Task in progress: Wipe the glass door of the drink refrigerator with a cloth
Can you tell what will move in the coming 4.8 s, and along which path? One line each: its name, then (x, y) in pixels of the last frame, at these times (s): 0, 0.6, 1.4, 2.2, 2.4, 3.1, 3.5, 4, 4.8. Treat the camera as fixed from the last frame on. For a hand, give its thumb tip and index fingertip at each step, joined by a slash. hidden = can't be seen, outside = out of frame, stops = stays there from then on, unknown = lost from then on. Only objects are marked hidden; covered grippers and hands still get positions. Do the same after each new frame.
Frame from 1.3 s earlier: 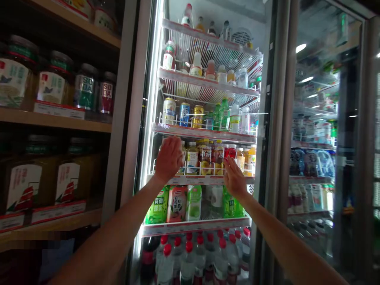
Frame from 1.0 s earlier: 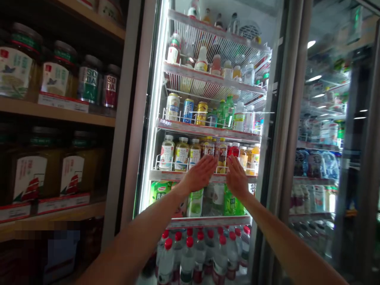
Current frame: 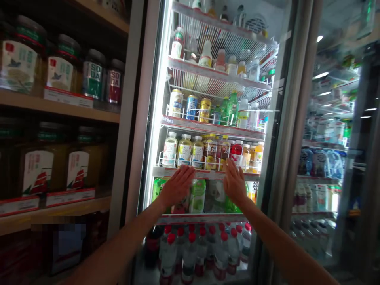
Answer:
small beige cloth: (187, 171) (171, 152) (201, 176) hidden hidden (246, 182) (229, 177) (208, 182) (181, 179)
left hand: (186, 182)/(191, 169) (178, 166)/(179, 151) (199, 186)/(210, 178) (229, 166)/(237, 155) (239, 167)/(248, 158) (243, 190)/(254, 184) (226, 189)/(237, 181) (203, 189)/(215, 182) (175, 185)/(188, 178)
right hand: (227, 176)/(223, 161) (232, 177)/(229, 162) (238, 185)/(234, 169) (258, 182)/(256, 166) (265, 183)/(261, 168) (276, 189)/(270, 173) (264, 189)/(259, 173) (246, 185)/(240, 169) (231, 183)/(227, 166)

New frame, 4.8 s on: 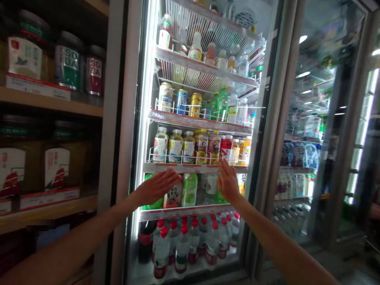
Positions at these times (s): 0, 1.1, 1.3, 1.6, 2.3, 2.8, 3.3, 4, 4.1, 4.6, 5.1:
small beige cloth: (172, 174) hidden hidden hidden hidden (186, 151) (180, 168) (164, 159) (173, 177) (165, 167) (169, 170)
left hand: (166, 181)/(179, 173) (193, 160)/(200, 147) (200, 166)/(209, 155) (207, 172)/(217, 163) (208, 165)/(217, 154) (187, 167)/(196, 155) (174, 175)/(185, 166) (163, 174)/(170, 163) (165, 182)/(177, 173) (166, 181)/(171, 167) (169, 178)/(166, 161)
right hand: (220, 176)/(217, 160) (226, 176)/(222, 160) (229, 177)/(225, 162) (232, 178)/(229, 163) (228, 171)/(225, 157) (221, 170)/(218, 156) (222, 170)/(218, 156) (221, 170)/(219, 156) (221, 170)/(219, 156) (220, 172)/(220, 158) (176, 176)/(172, 163)

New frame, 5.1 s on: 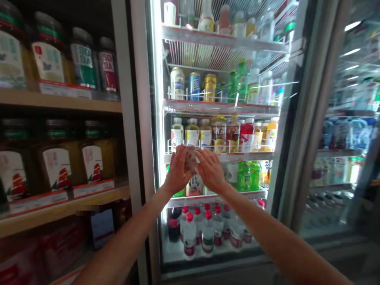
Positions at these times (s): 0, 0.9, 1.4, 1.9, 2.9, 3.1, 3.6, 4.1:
small beige cloth: (190, 159) (243, 145) (259, 147) (263, 151) (247, 157) (187, 170) (186, 172) (200, 169)
left hand: (190, 167)/(187, 150) (179, 165)/(178, 151) (179, 165)/(177, 151) (180, 165)/(176, 150) (180, 171)/(178, 158) (178, 172)/(176, 157) (174, 176)/(175, 161) (174, 189)/(173, 174)
right hand: (198, 164)/(192, 152) (235, 155)/(237, 143) (246, 157)/(249, 146) (249, 159)/(254, 147) (233, 169)/(236, 156) (194, 184)/(188, 173) (191, 186)/(186, 174) (207, 184)/(202, 171)

